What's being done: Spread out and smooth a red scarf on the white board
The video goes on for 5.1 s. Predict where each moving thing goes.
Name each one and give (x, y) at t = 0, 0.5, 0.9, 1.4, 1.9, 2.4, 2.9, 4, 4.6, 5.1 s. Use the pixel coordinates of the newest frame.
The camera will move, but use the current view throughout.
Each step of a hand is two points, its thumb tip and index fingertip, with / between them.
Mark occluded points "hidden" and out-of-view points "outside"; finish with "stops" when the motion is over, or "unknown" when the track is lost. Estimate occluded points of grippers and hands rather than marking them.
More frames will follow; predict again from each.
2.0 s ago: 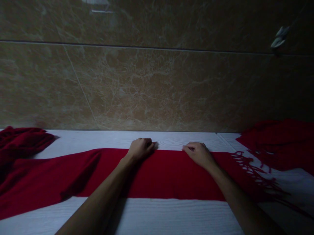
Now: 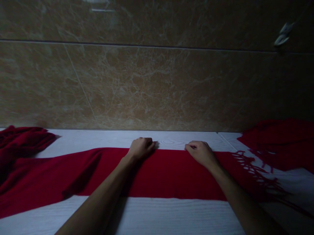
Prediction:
long red fringed scarf: (143, 173) (143, 173) (142, 172) (142, 173) (142, 173) (129, 163) (137, 165) (132, 169) stops
left hand: (155, 142)/(150, 148) (155, 142)/(150, 148) (155, 143)/(150, 148) (155, 143)/(150, 148) (160, 143)/(156, 147) (178, 164)/(178, 149) (189, 181)/(191, 158) (189, 192)/(184, 157) (186, 194)/(185, 156) (189, 195)/(184, 156)
right hand: (186, 146)/(190, 154) (187, 146)/(192, 154) (187, 146)/(192, 154) (186, 148)/(193, 155) (186, 147)/(190, 155) (186, 147)/(190, 156) (183, 146)/(179, 143) (187, 181)/(182, 158) unknown

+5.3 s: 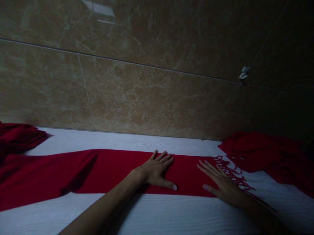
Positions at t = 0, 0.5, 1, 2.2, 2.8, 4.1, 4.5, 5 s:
long red fringed scarf: (128, 168) (127, 168) (127, 168) (132, 158) (135, 156) (124, 170) stops
left hand: (176, 190)/(175, 158) (176, 190)/(174, 158) (176, 189)/(175, 157) (174, 176)/(175, 156) (172, 176)/(174, 156) (175, 178)/(171, 155) (174, 177)/(170, 154) (175, 180)/(172, 156)
right hand: (200, 185)/(195, 166) (199, 178)/(196, 162) (198, 168)/(196, 156) (209, 157)/(206, 148) (221, 135)/(214, 126) (174, 173)/(174, 157) (178, 173)/(178, 158) (186, 174)/(183, 158)

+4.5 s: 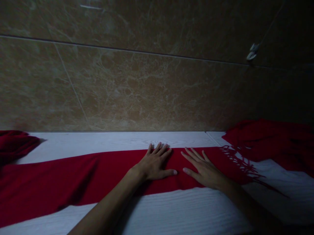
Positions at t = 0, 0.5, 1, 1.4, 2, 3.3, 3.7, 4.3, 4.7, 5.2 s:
long red fringed scarf: (124, 170) (124, 170) (124, 171) (124, 170) (125, 170) (120, 171) (121, 172) (120, 170) (100, 173) (104, 180)
right hand: (182, 169)/(181, 153) (190, 169)/(186, 152) (186, 171)/(182, 152) (181, 168)/(179, 150) (180, 170)/(177, 152) (172, 171)/(170, 153) (161, 178)/(161, 155) (151, 164)/(150, 146) (151, 166)/(148, 149) (152, 169)/(149, 152)

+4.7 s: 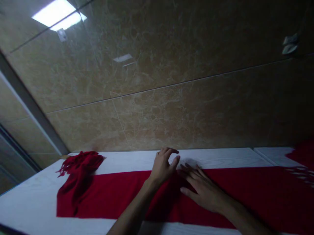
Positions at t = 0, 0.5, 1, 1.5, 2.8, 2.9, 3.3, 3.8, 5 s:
long red fringed scarf: (137, 189) (140, 196) (142, 196) (144, 185) (149, 190) (148, 190) (147, 190) (148, 190) (145, 189)
right hand: (180, 189)/(176, 170) (181, 193)/(178, 174) (179, 197)/(176, 176) (181, 195)/(177, 176) unknown

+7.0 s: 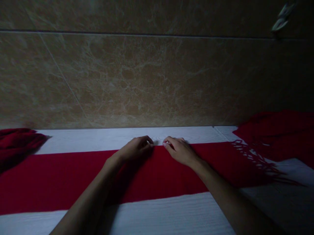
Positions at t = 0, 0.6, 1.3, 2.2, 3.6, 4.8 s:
long red fringed scarf: (132, 176) (133, 175) (135, 173) (112, 166) (118, 167) (120, 166)
left hand: (153, 145)/(151, 148) (154, 145)/(147, 151) (153, 143)/(148, 149) (155, 160)/(153, 144) (171, 171)/(166, 148) (183, 175)/(178, 146)
right hand: (165, 144)/(163, 145) (166, 143)/(168, 148) (163, 146)/(168, 147) (156, 164)/(153, 148) (174, 169)/(170, 145) (190, 178)/(180, 145)

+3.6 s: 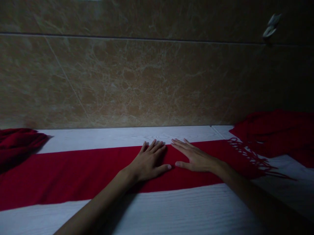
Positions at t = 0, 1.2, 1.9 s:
long red fringed scarf: (120, 164) (123, 163) (129, 168)
left hand: (171, 167)/(166, 147) (183, 170)/(177, 144) (190, 175)/(185, 150)
right hand: (173, 166)/(170, 143) (188, 174)/(180, 144) (193, 173)/(183, 146)

